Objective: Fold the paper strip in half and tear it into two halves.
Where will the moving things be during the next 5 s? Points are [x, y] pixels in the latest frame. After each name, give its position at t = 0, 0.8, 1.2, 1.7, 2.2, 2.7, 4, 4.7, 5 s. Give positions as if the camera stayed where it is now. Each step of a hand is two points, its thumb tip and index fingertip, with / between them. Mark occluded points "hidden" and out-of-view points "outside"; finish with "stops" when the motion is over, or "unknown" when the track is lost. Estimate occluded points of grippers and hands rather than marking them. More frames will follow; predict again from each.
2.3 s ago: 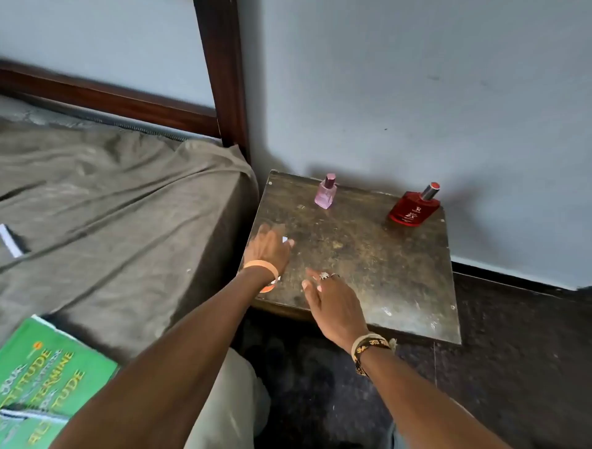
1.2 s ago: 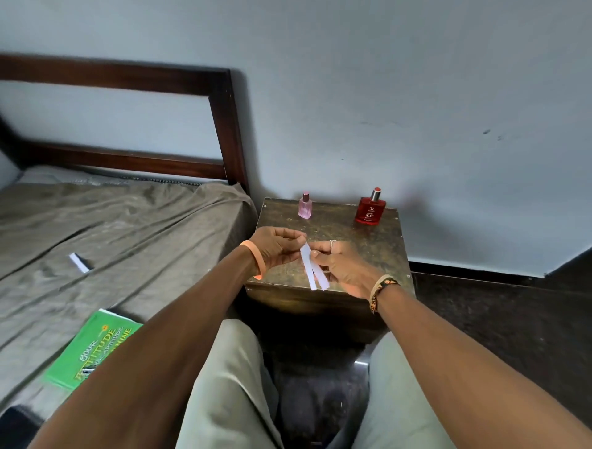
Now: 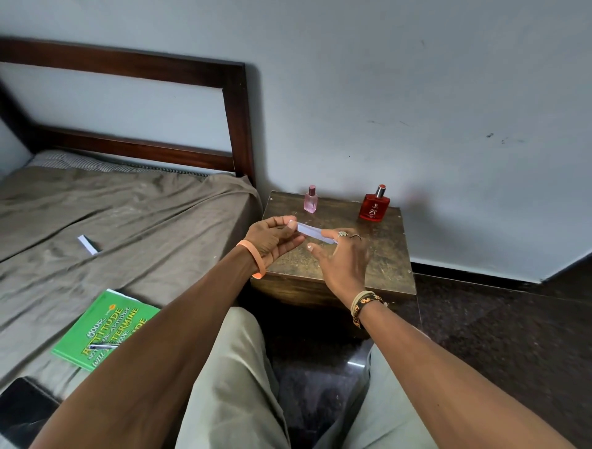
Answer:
white paper strip: [315, 233] [319, 238] [315, 229] [318, 231] [314, 224] [319, 217] [309, 237] [295, 239] [290, 240]
left hand: [296, 227]/[297, 223] [306, 234]/[305, 229] [294, 223]/[293, 221] [299, 226]/[299, 222] [300, 224]/[298, 220] [296, 226]/[296, 223] [306, 239]/[306, 235] [299, 238]/[303, 239] [285, 243]/[287, 241]
right hand: [310, 243]/[324, 230] [326, 241]/[329, 239] [322, 240]/[322, 241] [327, 238]/[330, 237] [329, 229]/[331, 220] [294, 252]/[294, 249] [305, 239]/[310, 248] [306, 237]/[310, 246] [294, 238]/[294, 242]

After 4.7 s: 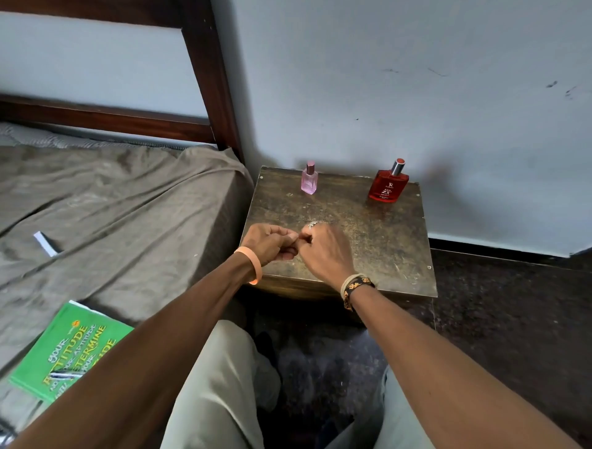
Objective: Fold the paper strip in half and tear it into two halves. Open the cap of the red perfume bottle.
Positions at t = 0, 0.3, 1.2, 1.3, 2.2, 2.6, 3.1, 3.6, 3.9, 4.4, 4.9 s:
white paper strip: [287, 241] [283, 239] [349, 254] [361, 256] [361, 255] [357, 263] stops
red perfume bottle: [388, 186] [388, 186] [388, 186] [388, 186] [388, 186] [388, 186] [388, 186] [392, 188] [403, 200] [407, 245] [413, 243]
silver perfume cap with red top: [398, 167] [398, 167] [398, 167] [398, 167] [398, 167] [398, 167] [398, 167] [397, 173] [411, 182] [421, 226] [424, 229]
left hand: [293, 239]/[298, 241] [277, 239]/[280, 237] [345, 223]/[345, 221] [356, 227]/[356, 223] [363, 242]/[363, 235] [354, 239]/[354, 230] [375, 191]/[370, 179] [378, 186]/[385, 175] [390, 199]/[402, 184] [395, 239]/[410, 228] [423, 240]/[435, 222]
right hand: [302, 239]/[306, 252] [288, 235]/[287, 241] [343, 231]/[341, 228] [355, 232]/[354, 230] [356, 252]/[365, 247] [368, 254]/[376, 249] [393, 199]/[411, 184] [390, 191]/[394, 180] [403, 204]/[408, 190] [415, 246]/[417, 235] [408, 246]/[412, 240]

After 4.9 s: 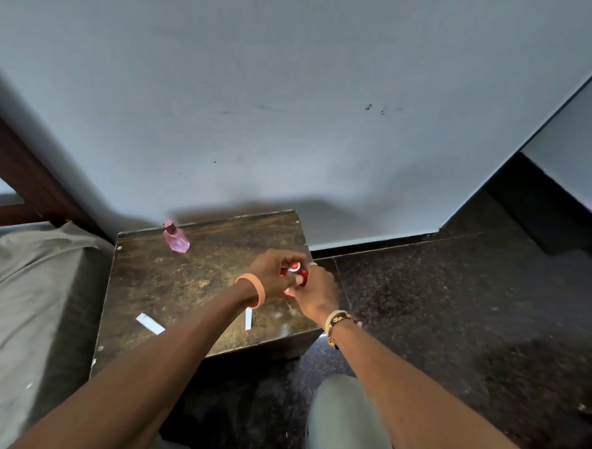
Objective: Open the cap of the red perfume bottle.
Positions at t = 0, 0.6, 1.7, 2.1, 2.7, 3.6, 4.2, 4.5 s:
left hand: [297, 279]/[304, 256] [298, 278]/[303, 255] [294, 281]/[303, 259] [293, 276]/[302, 262] [289, 274]/[298, 250] [289, 275]/[299, 260] [296, 282]/[284, 261] [284, 275]/[291, 258]

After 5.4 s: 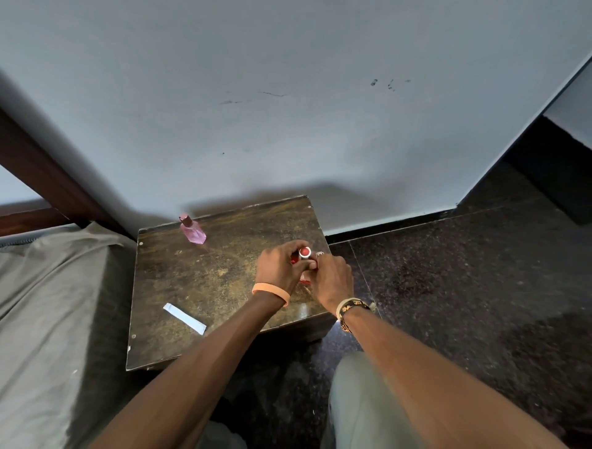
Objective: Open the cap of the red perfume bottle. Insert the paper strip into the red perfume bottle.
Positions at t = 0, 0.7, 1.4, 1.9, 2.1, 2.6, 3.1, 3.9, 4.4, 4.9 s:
white paper strip: [266, 300] [266, 300] [266, 300] [266, 300] [266, 300] [266, 300] [266, 300] [266, 300] [266, 300] [261, 283]
silver perfume cap with red top: [304, 254] [305, 254] [299, 246] [298, 245] [282, 239] [168, 283] [148, 293] stops
left hand: [312, 261]/[307, 243] [304, 260]/[313, 242] [311, 253]/[302, 238] [306, 257]/[300, 232] [291, 257]/[287, 235] [176, 295]/[173, 273] [155, 304]/[149, 284] [238, 289]/[241, 278] [263, 277]/[264, 268] [258, 276]/[256, 276]
right hand: [307, 267]/[307, 267] [310, 268]/[310, 266] [309, 268]/[310, 266] [300, 266]/[306, 242] [289, 252]/[284, 231] [168, 287]/[164, 283] [162, 298]/[154, 298] [276, 287]/[267, 282] [258, 272]/[276, 255] [256, 283]/[259, 273]

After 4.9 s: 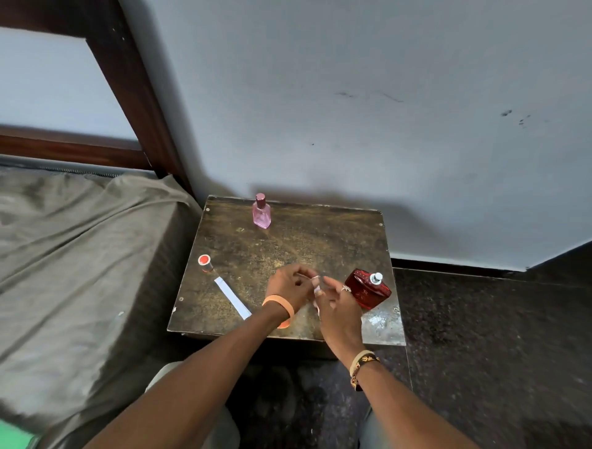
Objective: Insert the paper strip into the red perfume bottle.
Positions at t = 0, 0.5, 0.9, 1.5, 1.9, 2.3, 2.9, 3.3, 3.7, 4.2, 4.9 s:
white paper strip: [317, 290] [300, 288] [296, 294] [333, 300] [307, 264] [311, 263] [277, 254] [280, 257] [287, 257] [280, 267] [336, 296]
red perfume bottle: [367, 290] [367, 290] [367, 290] [359, 285] [342, 266] [376, 285] [330, 340] [314, 303] [309, 298] [359, 283] [367, 286]
left hand: [317, 282]/[316, 280] [293, 258]/[309, 270] [298, 265]/[307, 270] [347, 263]/[352, 271] [313, 233]/[322, 238] [312, 227]/[323, 229] [266, 207]/[285, 204] [272, 213]/[287, 210] [283, 222]/[295, 218] [276, 235]/[288, 228] [341, 275]/[350, 274]
right hand: [317, 289]/[320, 279] [293, 306]/[308, 290] [312, 294]/[318, 300] [351, 291]/[368, 272] [330, 265]/[352, 241] [375, 275]/[362, 247] [304, 365]/[303, 255] [281, 317]/[295, 227] [292, 317]/[299, 237] [326, 308]/[347, 273] [355, 289]/[367, 262]

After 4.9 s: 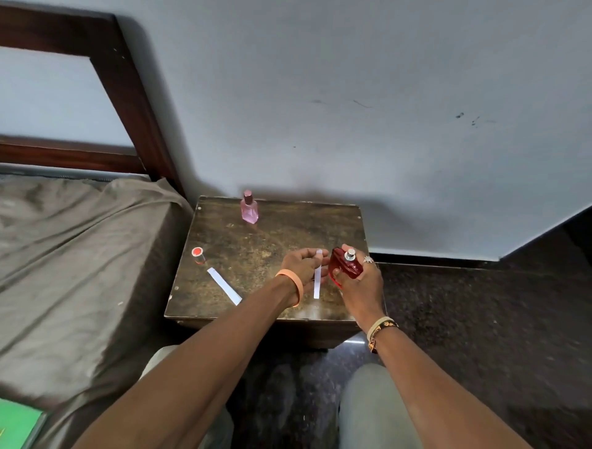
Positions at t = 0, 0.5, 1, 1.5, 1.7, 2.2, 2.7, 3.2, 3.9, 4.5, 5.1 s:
white paper strip: [317, 278] [316, 285] [205, 254] [179, 262] [185, 262] [275, 233] [332, 264] [334, 268] [317, 269] [282, 287] [275, 231]
silver perfume cap with red top: [198, 255] [198, 255] [196, 254] [195, 253] [201, 253] [298, 221] [357, 257] [357, 259] [353, 265] [350, 276] [348, 292]
left hand: [321, 258]/[329, 257] [321, 264]/[328, 263] [203, 240]/[210, 232] [173, 246]/[182, 241] [179, 245]/[188, 240] [271, 213]/[280, 209] [335, 243]/[346, 241] [337, 250]/[348, 246] [327, 254]/[334, 248] [304, 273]/[303, 252] [221, 229]/[219, 233]
right hand: [333, 269]/[343, 245] [335, 278]/[344, 254] [273, 242]/[278, 220] [201, 263]/[200, 244] [201, 260]/[196, 250] [300, 229]/[293, 211] [364, 264]/[353, 244] [359, 266]/[353, 246] [352, 243]/[355, 236] [304, 259]/[308, 268] [297, 228]/[295, 239]

